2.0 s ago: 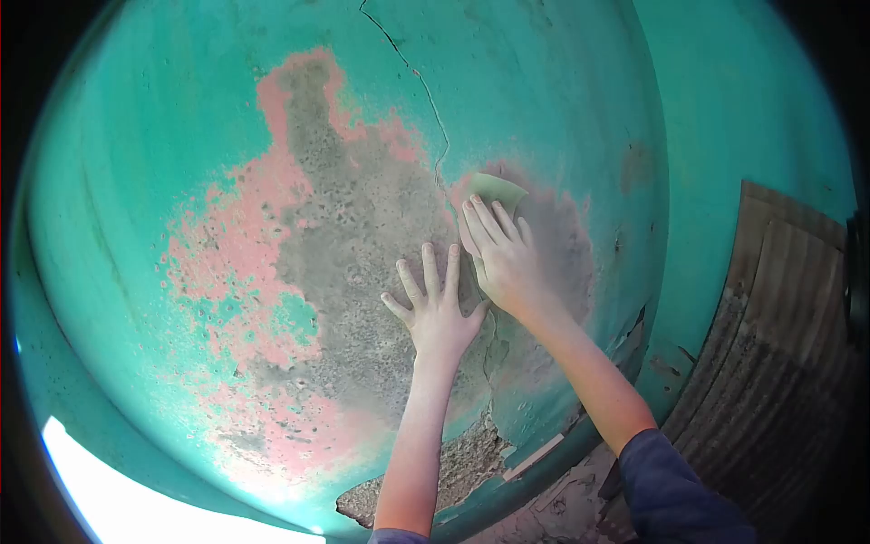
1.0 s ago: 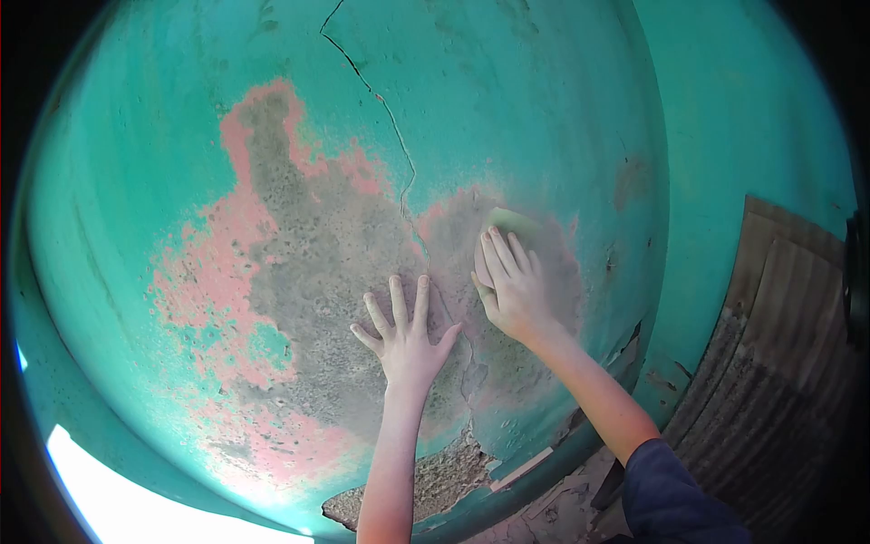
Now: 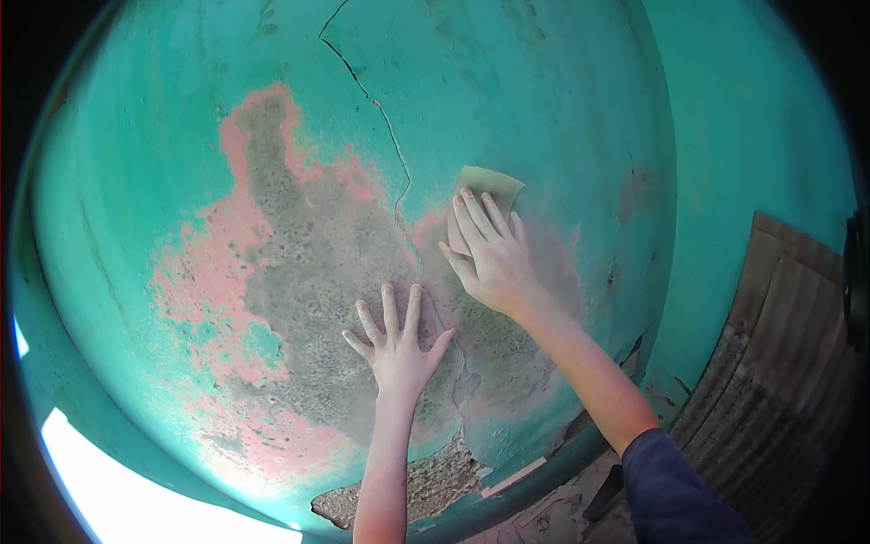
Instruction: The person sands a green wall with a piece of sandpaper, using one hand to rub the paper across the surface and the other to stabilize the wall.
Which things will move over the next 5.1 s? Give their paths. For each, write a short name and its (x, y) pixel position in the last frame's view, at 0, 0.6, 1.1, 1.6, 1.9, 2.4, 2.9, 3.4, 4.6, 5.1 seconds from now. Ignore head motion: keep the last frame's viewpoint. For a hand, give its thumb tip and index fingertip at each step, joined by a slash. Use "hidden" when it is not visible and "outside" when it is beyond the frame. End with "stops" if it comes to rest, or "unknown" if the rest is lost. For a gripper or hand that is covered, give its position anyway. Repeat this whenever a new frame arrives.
pale green sandpaper sheet: (481, 204) (481, 218) (479, 199) (478, 224) (474, 244) (465, 328) (416, 376) (394, 400) (312, 433) (291, 445)
right hand: (453, 250)/(463, 200) (455, 263)/(464, 212) (446, 240)/(459, 188) (454, 274)/(456, 221) (453, 293)/(450, 240) (449, 362)/(446, 322) (400, 404)/(400, 370) (384, 428)/(376, 396) (335, 418)/(309, 414) (328, 412)/(304, 408)

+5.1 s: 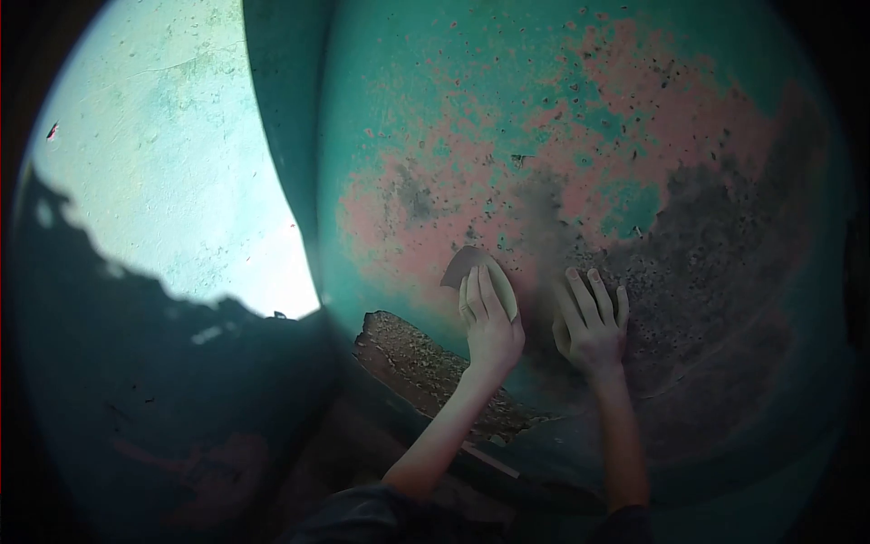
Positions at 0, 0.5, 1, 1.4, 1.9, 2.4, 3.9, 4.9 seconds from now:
pale green sandpaper sheet: (481, 282) (446, 283) (449, 302) (440, 296) (405, 229) (416, 215) (401, 295) (464, 349)
left hand: (512, 304)/(479, 268) (477, 295)/(449, 268) (480, 317)/(459, 286) (469, 312)/(449, 280) (441, 248)/(418, 215) (447, 243)/(426, 204) (428, 307)/(409, 282) (493, 358)/(471, 334)
right hand: (565, 310)/(558, 283) (564, 308)/(557, 282) (558, 308)/(550, 283) (514, 300)/(510, 271) (504, 296)/(501, 270) (507, 297)/(501, 273) (517, 300)/(507, 281) (577, 357)/(575, 333)

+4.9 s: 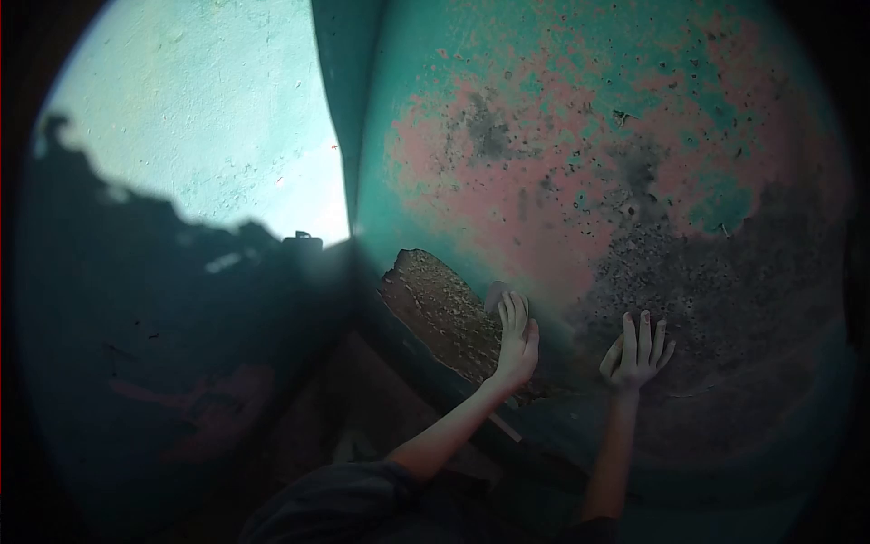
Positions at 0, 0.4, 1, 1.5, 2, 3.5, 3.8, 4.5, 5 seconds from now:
pale green sandpaper sheet: (506, 306) (508, 313) (486, 284) (467, 259) (479, 265) (473, 237) (503, 271) (535, 300) (495, 260)

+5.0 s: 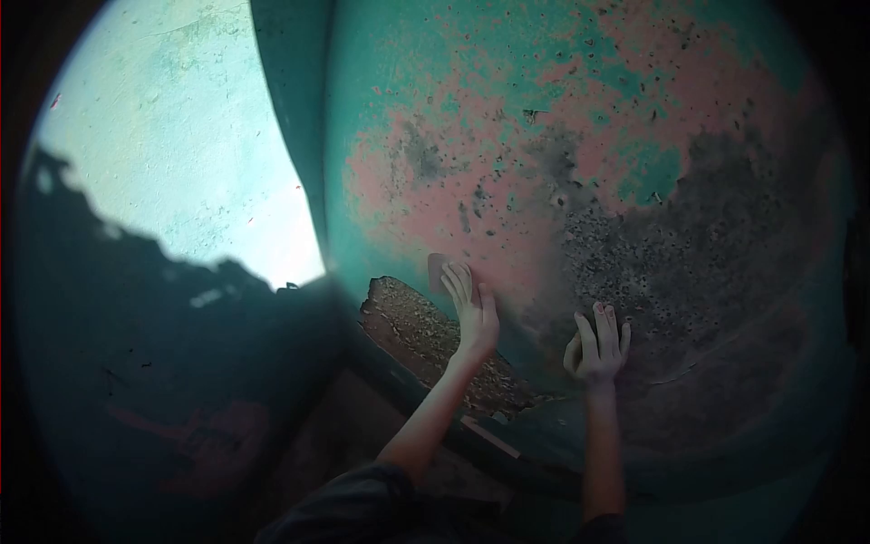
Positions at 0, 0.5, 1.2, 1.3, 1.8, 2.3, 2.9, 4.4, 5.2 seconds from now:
pale green sandpaper sheet: (450, 275) (427, 258) (428, 265) (429, 266) (417, 252) (454, 293) (419, 253) (516, 324) (567, 362)
left hand: (484, 281)/(451, 258) (464, 269)/(436, 248) unknown
right hand: (582, 335)/(580, 314) (583, 334)/(580, 315) (583, 333)/(579, 316) (583, 333)/(579, 315) (583, 335)/(579, 316) (582, 334)/(578, 317) (582, 334)/(578, 319) (526, 343)/(532, 325) (531, 358)/(568, 348)

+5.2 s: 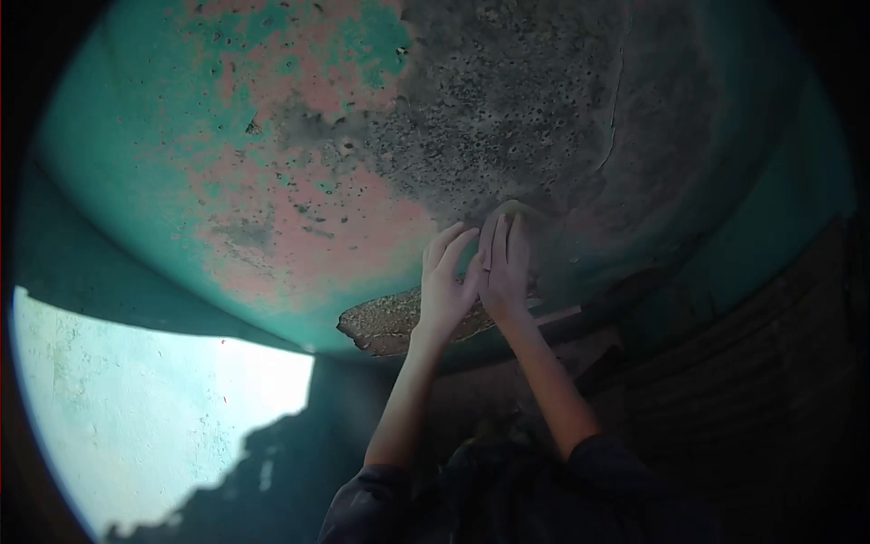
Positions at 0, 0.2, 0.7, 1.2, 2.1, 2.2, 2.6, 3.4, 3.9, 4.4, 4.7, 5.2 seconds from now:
pale green sandpaper sheet: (513, 228) (543, 231) (574, 215) (584, 195) (614, 186) (589, 210) (607, 177) (592, 178) (612, 159) (599, 187) (591, 176) (573, 151)
left hand: (475, 258)/(473, 230) (470, 245)/(459, 203) (465, 236)/(422, 192) (468, 236)/(423, 191) (468, 233)/(426, 193) (481, 227)/(431, 188) (529, 213)/(498, 162) (503, 243)/(475, 200) (509, 247)/(483, 203) (510, 248)/(484, 203) (508, 247)/(481, 202) (510, 254)/(492, 208)
right hand: (485, 255)/(500, 219) (516, 249)/(540, 219) (541, 231)/(568, 198) (546, 212)/(573, 181) (587, 205)/(610, 172) (561, 233)/(577, 196) (582, 208)/(597, 165) (560, 206)/(592, 163) (560, 169)/(611, 145) (552, 203)/(599, 174) (555, 203)/(586, 164) (550, 190)/(560, 141)

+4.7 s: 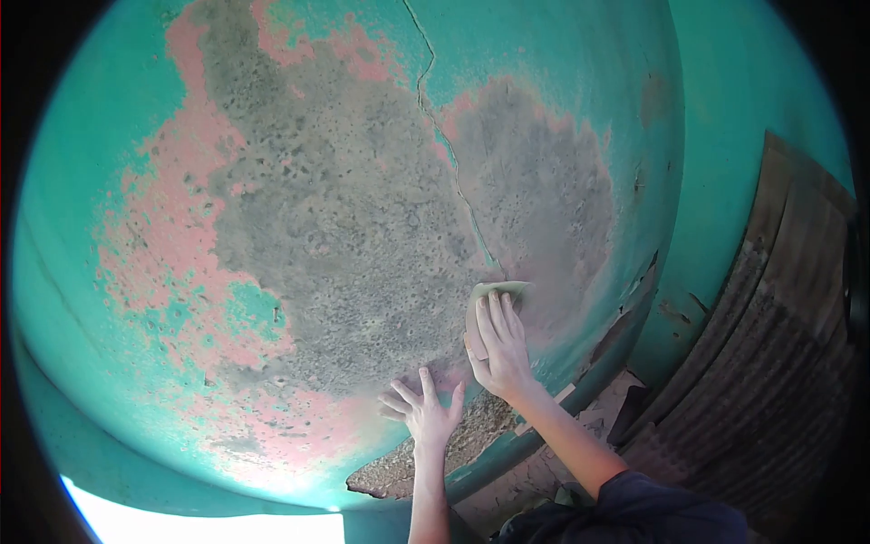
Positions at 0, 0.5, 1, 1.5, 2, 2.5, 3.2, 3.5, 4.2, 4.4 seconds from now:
pale green sandpaper sheet: (495, 310) (461, 308) (457, 325) (348, 294) (259, 235) (337, 245) (258, 188) (266, 185) (265, 223) (253, 241)
left hand: (459, 390)/(416, 367) (457, 400)/(424, 372) (320, 342)/(278, 308) (297, 353)/(271, 330) (289, 354)/(257, 325) (287, 354)/(254, 323) (208, 249)/(182, 197) (208, 256)/(178, 206) (219, 277)/(182, 232) (227, 306)/(186, 267)
right hand: (473, 349)/(485, 303) (456, 349)/(444, 307) (444, 361)/(428, 326) (356, 350)/(306, 324) (297, 273)/(234, 239) (358, 300)/(309, 247) (278, 260)/(226, 193) (280, 249)/(235, 175) (298, 290)/(240, 224) (300, 311)/(234, 249)

